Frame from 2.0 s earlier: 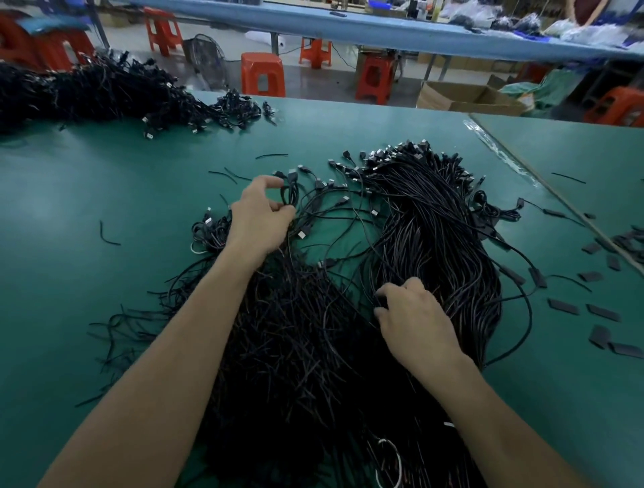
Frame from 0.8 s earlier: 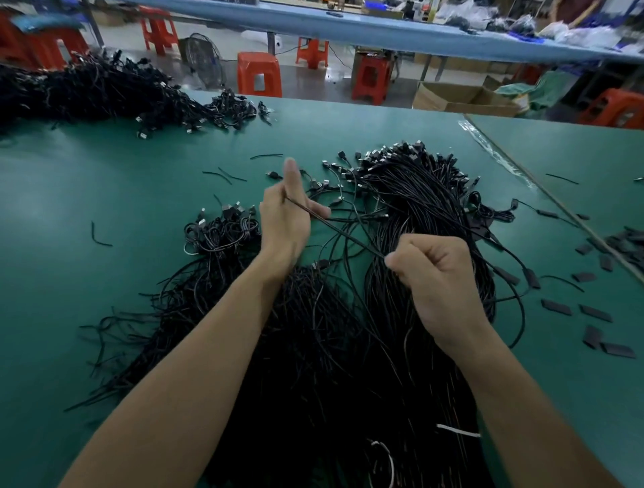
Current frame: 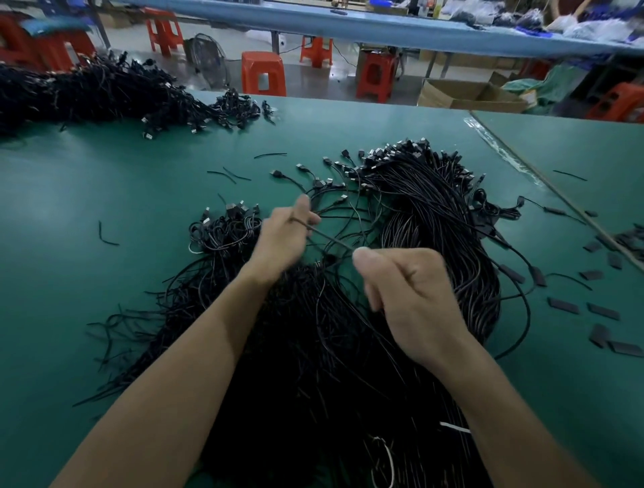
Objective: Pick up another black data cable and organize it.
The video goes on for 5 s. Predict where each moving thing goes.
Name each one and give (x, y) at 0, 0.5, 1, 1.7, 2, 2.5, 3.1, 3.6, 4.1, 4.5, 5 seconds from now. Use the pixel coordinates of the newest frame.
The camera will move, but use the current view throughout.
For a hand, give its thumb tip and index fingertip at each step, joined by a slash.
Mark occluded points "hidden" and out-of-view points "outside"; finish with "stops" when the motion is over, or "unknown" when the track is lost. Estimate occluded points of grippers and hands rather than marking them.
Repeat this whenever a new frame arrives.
black USB data cable: (327, 236) (350, 219) (343, 255) (326, 268) (315, 254) (314, 252) (297, 259) (300, 208) (342, 274) (329, 273) (325, 272)
left hand: (307, 194)/(321, 226) (343, 189)/(331, 197) (356, 225)/(352, 289) (331, 224)/(336, 278) (326, 215)/(332, 288) (312, 205)/(331, 196) (322, 217)/(312, 275) (314, 208)/(331, 217) (344, 225)/(305, 283) (336, 232)/(310, 279) (321, 217)/(342, 258)
right hand: (358, 241)/(382, 299) (337, 268)/(348, 233) (365, 214)/(357, 230) (321, 253)/(326, 268) (344, 224)/(348, 242) (315, 275)/(318, 296) (333, 228)/(337, 242) (311, 287)/(310, 302) (347, 260)/(358, 258) (333, 263)/(336, 256) (333, 248)/(329, 246)

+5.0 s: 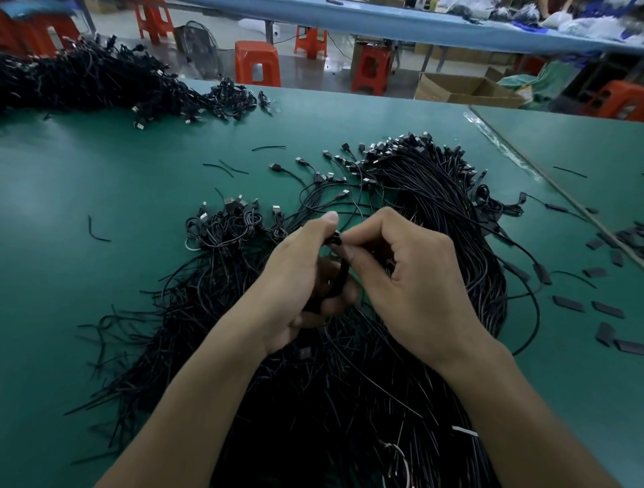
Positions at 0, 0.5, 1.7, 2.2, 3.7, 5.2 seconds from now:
black USB data cable: (337, 272) (306, 225) (340, 256) (323, 241) (336, 288) (329, 255)
black twist tie: hidden hidden (312, 220) (287, 199) hidden hidden
left hand: (332, 213)/(354, 257) (299, 198)/(286, 260) (339, 213)/(344, 245) (306, 184)/(365, 178) (370, 309)/(360, 314) (345, 214)/(341, 249)
right hand: (346, 246)/(342, 245) (313, 336)/(325, 330) (348, 238)/(341, 224) (345, 238)/(341, 233) (344, 284)/(335, 287) (363, 237)/(357, 246)

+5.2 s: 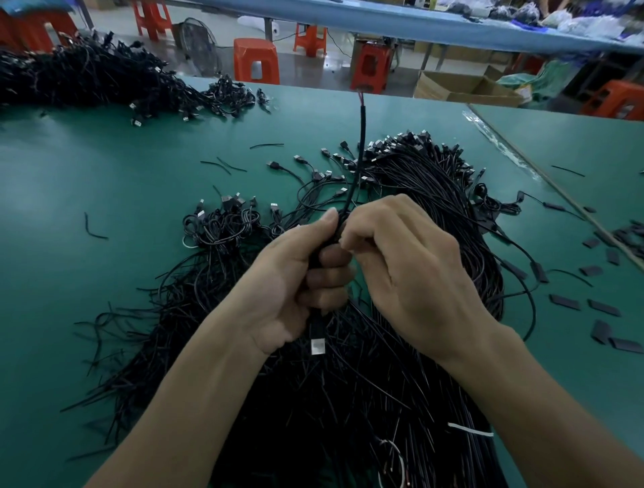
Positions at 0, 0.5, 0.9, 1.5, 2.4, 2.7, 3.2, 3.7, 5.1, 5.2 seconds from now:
black USB data cable: (324, 252) (326, 261) (345, 254) (354, 212) (382, 243) (357, 208) (347, 241) (368, 253) (232, 205) (237, 204)
left hand: (340, 211)/(336, 246) (339, 221)/(343, 245) (349, 229)/(366, 238) (346, 237)/(377, 228) (375, 242)/(357, 224) (377, 254)/(340, 223) (321, 223)/(352, 205) (376, 272)/(387, 246) (236, 209)/(212, 203) (243, 202)/(233, 198)
right hand: (359, 234)/(352, 242) (349, 242)/(340, 239) (358, 224)/(368, 220) (368, 218)/(394, 218) (363, 237)/(389, 232) (371, 218)/(401, 219) (352, 236)/(378, 238) (372, 231)/(402, 235) (388, 275)/(399, 266) (387, 268)/(402, 256)

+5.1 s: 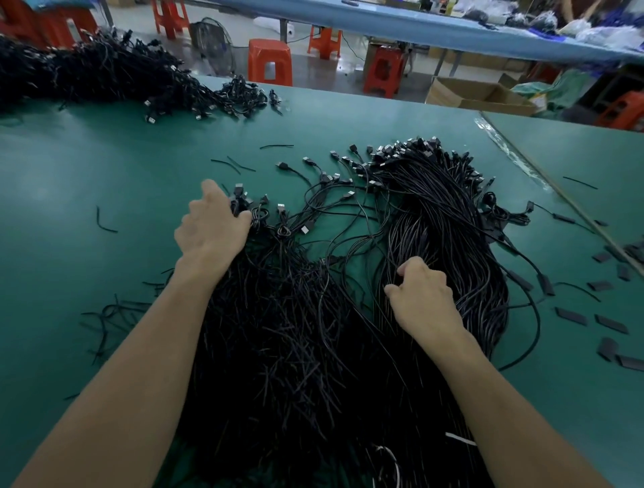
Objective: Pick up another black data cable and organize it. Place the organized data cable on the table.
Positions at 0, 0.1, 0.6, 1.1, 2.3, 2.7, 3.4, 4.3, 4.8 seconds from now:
black USB data cable: hidden hidden (322, 239) (342, 240) (312, 262) (340, 257) (334, 271) (340, 269) (356, 292)
left hand: (243, 209)/(221, 202) (251, 202)/(241, 198) (342, 236)/(361, 205) (306, 175)/(292, 194) (288, 184)/(329, 200) (350, 212)/(351, 292) (337, 213)/(347, 285) (351, 222)/(344, 303) (357, 231)/(327, 293)
right hand: (391, 281)/(403, 273) (390, 274)/(406, 263) (311, 264)/(320, 276) (396, 257)/(405, 272) (323, 276)/(321, 294) (350, 226)/(355, 245) (326, 256)/(332, 269) (350, 254)/(357, 260) (350, 257)/(363, 264)

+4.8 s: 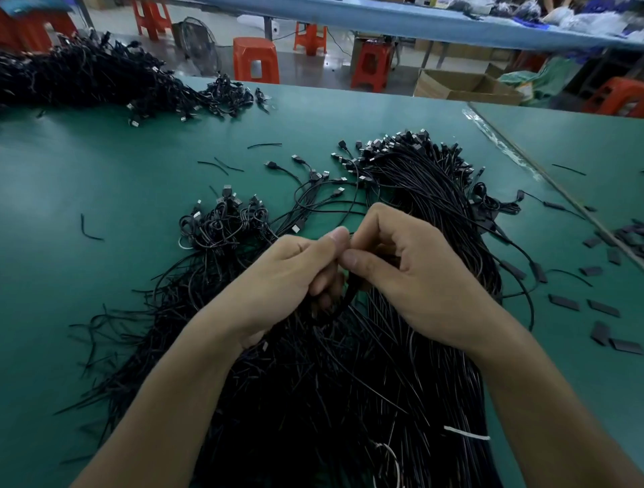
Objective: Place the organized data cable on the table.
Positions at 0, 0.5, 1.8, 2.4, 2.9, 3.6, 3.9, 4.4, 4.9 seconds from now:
black USB data cable: (347, 290) (317, 261) (314, 246) (294, 226) (294, 224) (290, 221) (293, 270) (322, 287) (322, 282)
black twist tie: hidden hidden (325, 212) (310, 228) (310, 226) (301, 239) (280, 231) (313, 266) hidden
left hand: (346, 228)/(317, 292) (317, 201)/(331, 275) (308, 203)/(333, 265) (269, 173)/(336, 185) (267, 172)/(335, 187) (268, 176)/(330, 212) (312, 223)/(302, 269) (371, 324)/(338, 315) (361, 299)/(345, 307)
right hand: (340, 254)/(353, 261) (317, 235)/(334, 237) (332, 222)/(342, 217) (317, 233)/(318, 229) (316, 234)/(315, 231) (311, 250)/(311, 245) (312, 256)/(310, 255) (316, 267)/(318, 268) (317, 263)/(324, 263)

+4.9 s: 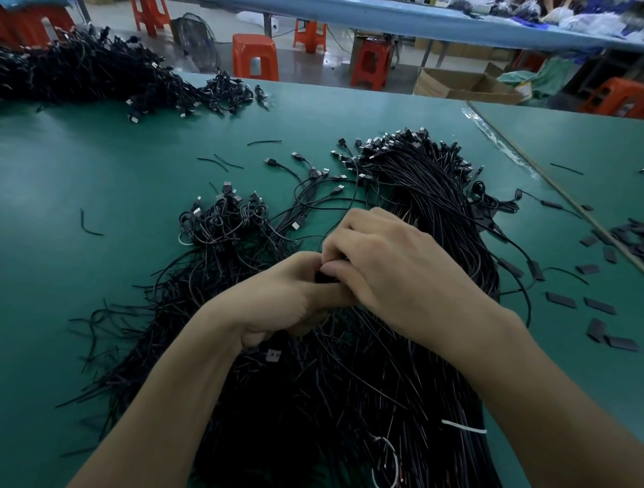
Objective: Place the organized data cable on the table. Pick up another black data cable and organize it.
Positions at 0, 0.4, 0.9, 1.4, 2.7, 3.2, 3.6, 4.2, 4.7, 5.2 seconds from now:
black USB data cable: (324, 277) (334, 228) (326, 212) (339, 241) (341, 211) (344, 229) (269, 196) (230, 197) hidden hidden
left hand: (363, 294)/(347, 302) (346, 234)/(350, 223) (323, 225)/(343, 195) (337, 211)/(358, 215) (339, 217)/(363, 240) (343, 240)/(351, 210) (278, 195)/(255, 156) (233, 220)/(234, 202) (268, 201)/(272, 200) (351, 248)/(368, 204)
right hand: (319, 258)/(326, 258) (345, 221)/(343, 222) (335, 218)/(329, 225) (351, 216)/(340, 227) (353, 213)/(354, 216) (341, 241)/(333, 255) (365, 296)/(375, 288) (384, 294)/(385, 276) (389, 275)/(396, 277) (366, 239)/(360, 252)

